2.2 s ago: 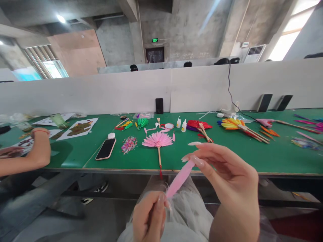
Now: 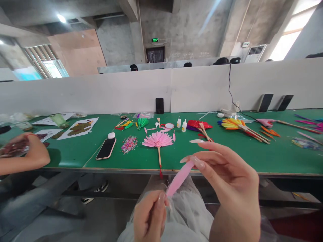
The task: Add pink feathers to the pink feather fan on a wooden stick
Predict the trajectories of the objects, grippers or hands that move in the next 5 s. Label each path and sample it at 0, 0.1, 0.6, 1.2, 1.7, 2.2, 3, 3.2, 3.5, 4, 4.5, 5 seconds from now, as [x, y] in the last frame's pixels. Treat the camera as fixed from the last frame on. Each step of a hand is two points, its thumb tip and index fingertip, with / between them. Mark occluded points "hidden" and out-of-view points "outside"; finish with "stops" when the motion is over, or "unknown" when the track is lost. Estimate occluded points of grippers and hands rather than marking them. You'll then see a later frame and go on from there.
long pink feather: [180, 178] [180, 178] [180, 175] [189, 179] [182, 188] [182, 184] [184, 187] [188, 187] [187, 191] [187, 190] [186, 187] [190, 184]
left hand: [161, 196]/[170, 209] [162, 196]/[170, 209] [159, 195]/[167, 208] [161, 189]/[173, 182] [188, 172]/[194, 172] [184, 168]/[194, 164] [171, 148]/[178, 144] [165, 145]/[170, 137] [183, 169]/[187, 166] [181, 164]/[184, 169] [180, 161]/[182, 165] [181, 157]/[186, 158]
right hand: [196, 160]/[200, 146] [196, 160]/[200, 147] [211, 151]/[209, 142] [182, 174]/[166, 184] [175, 185]/[175, 213] [173, 181]/[173, 207] [175, 183]/[171, 204] [175, 182]/[168, 201] [176, 184]/[165, 198] [176, 185]/[166, 201] [175, 182]/[167, 201] [180, 179]/[174, 199]

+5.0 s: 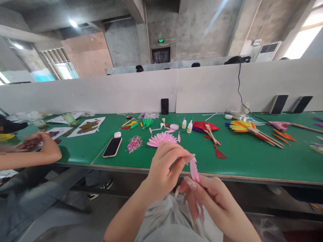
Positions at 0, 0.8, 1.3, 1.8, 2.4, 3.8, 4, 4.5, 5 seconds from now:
long pink feather: [197, 186] [198, 193] [199, 196] [199, 196] [198, 194] [199, 193] [193, 223] [200, 201] hidden
left hand: [188, 158]/[193, 159] [193, 165]/[198, 169] [190, 163]/[194, 165] [192, 168]/[196, 172] [188, 164]/[196, 165] [192, 163]/[193, 167] [177, 146]/[180, 150] [198, 173]/[197, 174] [182, 153]/[181, 160]
right hand: [187, 181]/[180, 200] [187, 186]/[180, 205] [190, 188]/[182, 206] [190, 190]/[182, 206] [186, 187]/[180, 208] [188, 190]/[180, 210] [186, 214]/[181, 234] [192, 193]/[185, 208] unknown

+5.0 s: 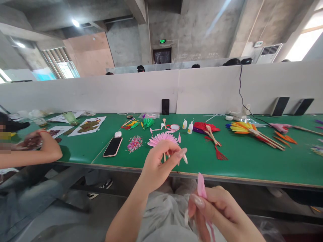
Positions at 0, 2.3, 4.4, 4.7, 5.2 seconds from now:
long pink feather: hidden [207, 205] [206, 199] stops
left hand: [185, 153]/[183, 160] [202, 178]/[204, 179] [195, 172]/[194, 178] [193, 168]/[192, 177] [190, 167]/[192, 179]

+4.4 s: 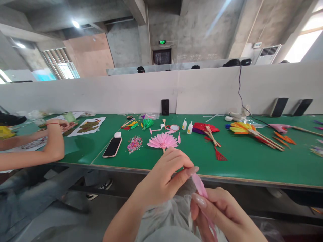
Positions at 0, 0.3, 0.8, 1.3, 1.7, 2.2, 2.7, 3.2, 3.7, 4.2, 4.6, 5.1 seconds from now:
long pink feather: [204, 200] [204, 199] [203, 198] [203, 201] [203, 202] [202, 202] [201, 202] [201, 192] [189, 177] [184, 174] [185, 171] [185, 171]
left hand: [194, 172]/[193, 178] [192, 169]/[192, 178] [189, 167]/[191, 180] [199, 177]/[201, 178] [195, 174]/[198, 179] [182, 158]/[186, 161] [194, 175]/[197, 179] [157, 142]/[155, 152] [151, 142]/[152, 141] [180, 157]/[175, 166] [185, 167]/[183, 167] [188, 170]/[182, 172]
right hand: [194, 197]/[191, 220] [195, 194]/[191, 217] [194, 192]/[187, 210] [193, 195]/[189, 213] [194, 195]/[189, 215] unknown

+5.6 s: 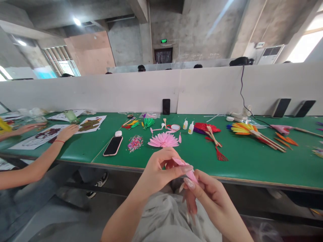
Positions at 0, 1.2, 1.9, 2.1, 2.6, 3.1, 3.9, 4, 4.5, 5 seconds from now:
long pink feather: [189, 173] [191, 172] [191, 173] [192, 171] [193, 169] [194, 169] [194, 168] [194, 168] [188, 169] [187, 171]
left hand: [191, 168]/[182, 172] [187, 161]/[186, 171] [187, 163]/[186, 171] [188, 162]/[188, 171] [187, 159]/[187, 173] [176, 149]/[180, 159] [140, 139]/[139, 141] [141, 139]/[139, 140] [172, 152]/[175, 157] [185, 167]/[185, 170]
right hand: [186, 180]/[186, 193] [192, 175]/[185, 182] [194, 177]/[189, 188] [195, 177]/[189, 187] [197, 178]/[191, 187] [198, 175]/[191, 184] [198, 172]/[189, 182] [197, 171]/[188, 181] [192, 170]/[186, 182] [191, 173]/[190, 191]

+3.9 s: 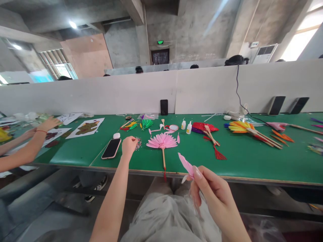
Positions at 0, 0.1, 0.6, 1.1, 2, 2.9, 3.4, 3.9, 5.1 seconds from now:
long pink feather: [190, 169] [190, 169] [184, 170] [183, 172] [184, 169] [171, 144] [167, 131] [165, 135] [167, 137]
left hand: [137, 140]/[137, 142] [139, 141]/[137, 142] [168, 153]/[171, 158] [181, 168]/[181, 171] [180, 162]/[180, 166] [172, 137]/[169, 147] [164, 124]/[162, 131] [169, 132]/[166, 137] [170, 134]/[168, 140]
right hand: [193, 172]/[186, 183] [193, 171]/[185, 182] [187, 171]/[183, 183] [187, 173]/[186, 192] [189, 172]/[189, 189] [173, 144]/[175, 155] [168, 135]/[169, 141] [168, 142]/[165, 141] [169, 143]/[169, 143]

